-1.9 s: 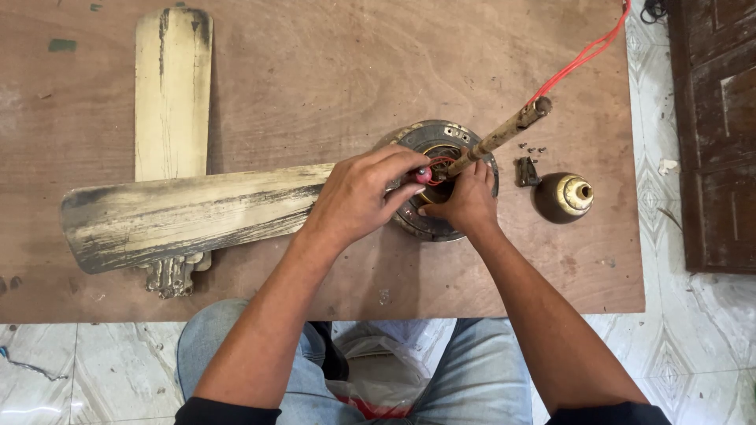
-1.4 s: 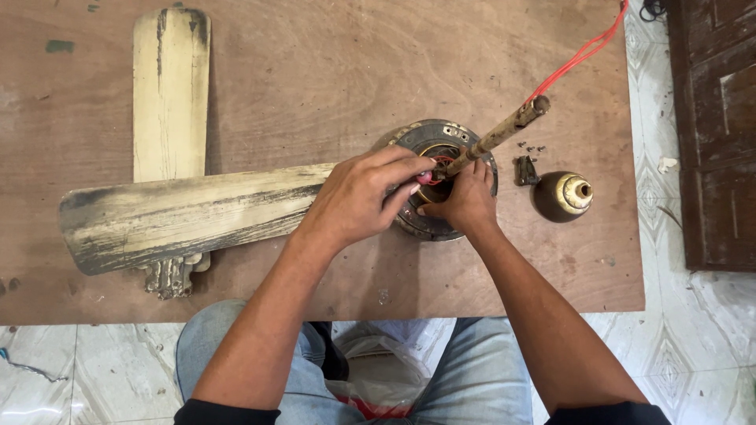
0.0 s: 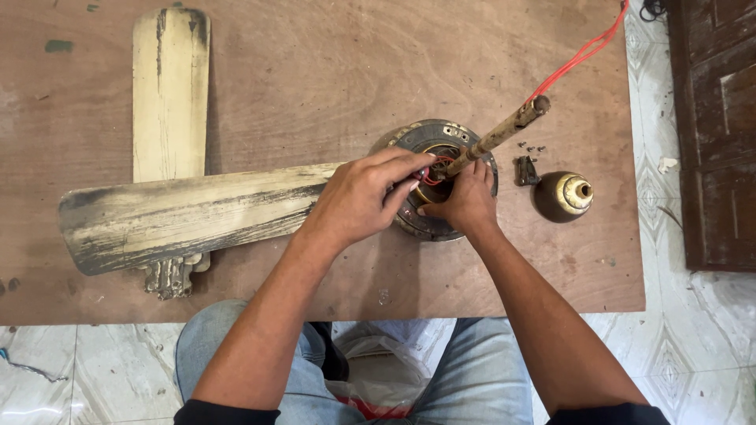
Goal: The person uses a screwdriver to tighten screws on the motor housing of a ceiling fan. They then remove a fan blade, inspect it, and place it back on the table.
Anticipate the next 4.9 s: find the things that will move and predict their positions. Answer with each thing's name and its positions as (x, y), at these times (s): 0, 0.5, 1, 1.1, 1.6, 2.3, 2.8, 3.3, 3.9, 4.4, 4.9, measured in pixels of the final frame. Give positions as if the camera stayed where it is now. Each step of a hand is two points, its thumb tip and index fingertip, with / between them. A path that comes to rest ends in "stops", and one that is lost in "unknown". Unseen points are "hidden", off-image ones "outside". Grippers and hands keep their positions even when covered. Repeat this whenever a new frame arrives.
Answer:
left hand: (413, 186)/(432, 160) (417, 192)/(433, 155) (414, 188)/(428, 162) (413, 191)/(426, 163) (417, 193)/(429, 165) (412, 193)/(430, 150) (405, 189)/(416, 168) (415, 185)/(424, 154) (401, 187)/(424, 156) (415, 196)/(413, 170) (405, 195)/(422, 164)

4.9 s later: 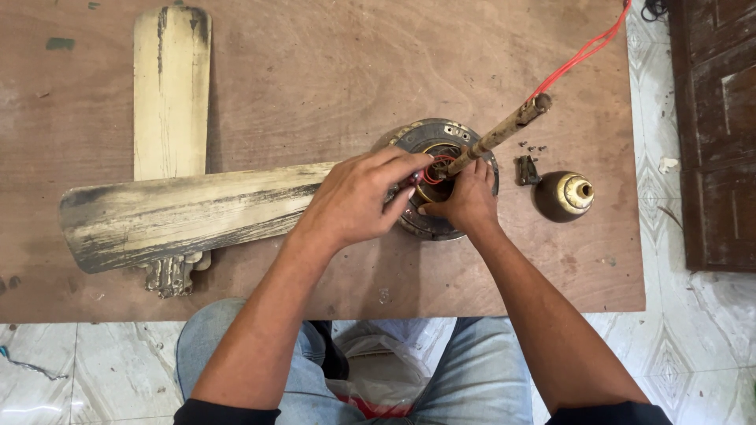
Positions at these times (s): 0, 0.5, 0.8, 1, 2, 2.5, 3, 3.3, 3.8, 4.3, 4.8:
red-handled screwdriver: (412, 179) (414, 180) (409, 182) (405, 183) (348, 228) (357, 227) (366, 253) (374, 261) (382, 263) (370, 274) (370, 274)
small dark screw: hidden hidden hidden hidden hidden hidden hidden hidden hidden (426, 283) (395, 295)
left hand: (406, 194)/(424, 163) (417, 197)/(428, 159) (421, 201)/(412, 174) (418, 200)/(402, 178) (386, 193)/(396, 184) (397, 189)/(395, 181) (412, 272)/(419, 268) (427, 278)/(427, 271) (442, 262)/(441, 255) (417, 288)/(420, 274) (389, 307)/(389, 286)
right hand: (424, 213)/(469, 156) (423, 213)/(469, 155) (421, 214)/(470, 151) (422, 214)/(471, 151) (423, 214)/(474, 148) (425, 214)/(476, 152) (444, 241)/(499, 191) (454, 294)/(506, 254) (448, 318)/(479, 282) (435, 298)/(427, 280) (405, 296)/(399, 287)

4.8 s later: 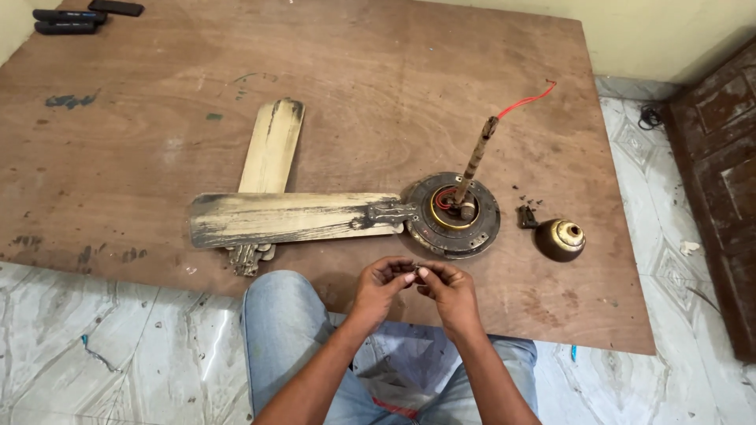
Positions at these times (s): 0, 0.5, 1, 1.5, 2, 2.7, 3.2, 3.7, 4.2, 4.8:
small dark screw: (416, 270) (417, 268) (415, 269) (418, 271) (413, 265) (406, 256) (407, 252) (411, 254) (415, 259) (413, 268)
left hand: (410, 276)/(411, 263) (413, 271)/(414, 261) (414, 273)/(412, 259) (415, 274)/(416, 263) (408, 265)/(408, 263) (400, 253)/(406, 253) (402, 252)/(410, 253) (404, 254)/(407, 256) (411, 258)/(413, 254) (411, 260)/(410, 268)
right hand: (423, 271)/(420, 267) (421, 271)/(418, 266) (418, 272)/(415, 267) (419, 271)/(415, 266) (415, 270)/(414, 262) (409, 259)/(411, 250) (409, 258)/(407, 247) (417, 255)/(410, 252) (419, 257)/(412, 264) (415, 272)/(416, 261)

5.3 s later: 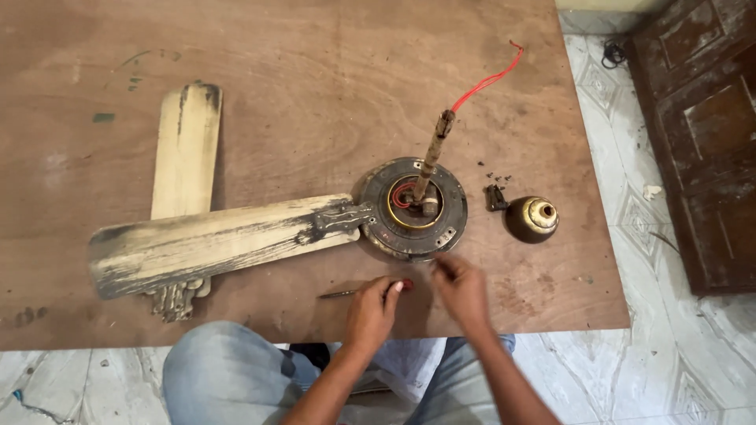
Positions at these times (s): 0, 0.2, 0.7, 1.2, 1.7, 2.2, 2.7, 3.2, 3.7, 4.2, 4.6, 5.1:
red-handled screwdriver: (366, 290) (373, 290) (377, 291) (377, 291) (326, 230) (341, 175) (350, 184) (357, 187) (371, 181) stops
small dark screw: (433, 263) (489, 206) (505, 177) hidden hidden hidden hidden hidden hidden hidden hidden hidden
left hand: (400, 287)/(400, 284) (400, 291)/(399, 272) (398, 294)/(400, 280) (395, 294)/(399, 279) (324, 226)/(299, 185) (346, 175)/(338, 151) (364, 181)/(352, 164) (375, 187)/(362, 160) (378, 185)/(382, 158) (370, 184)/(369, 162) (375, 182)/(371, 163) (373, 188)/(374, 158)
right hand: (437, 269)/(433, 256) (490, 210)/(494, 202) (509, 172)/(511, 165) (498, 184)/(504, 170) (408, 228)/(442, 185) (406, 239)/(441, 181) stops

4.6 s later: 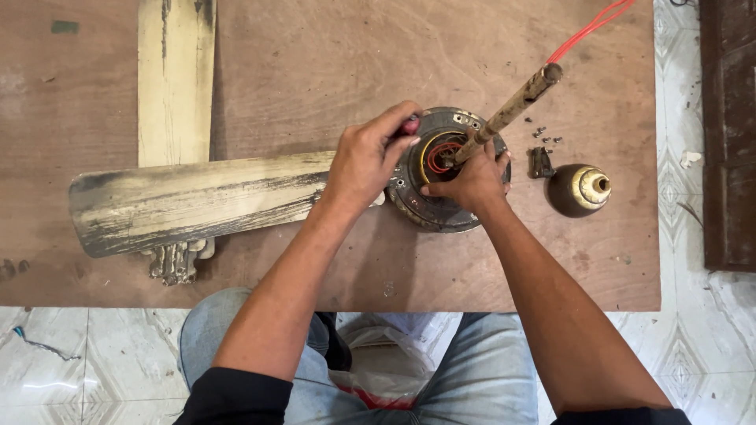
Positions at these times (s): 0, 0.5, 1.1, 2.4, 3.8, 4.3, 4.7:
red-handled screwdriver: (405, 131) (406, 137) (408, 139) (417, 146) (422, 140) stops
left hand: (418, 139)/(417, 112) (415, 147)/(425, 107) (419, 147)/(426, 116) (423, 156)/(438, 120) (422, 149)/(433, 119) (421, 147)/(430, 118) (426, 146)/(439, 122)

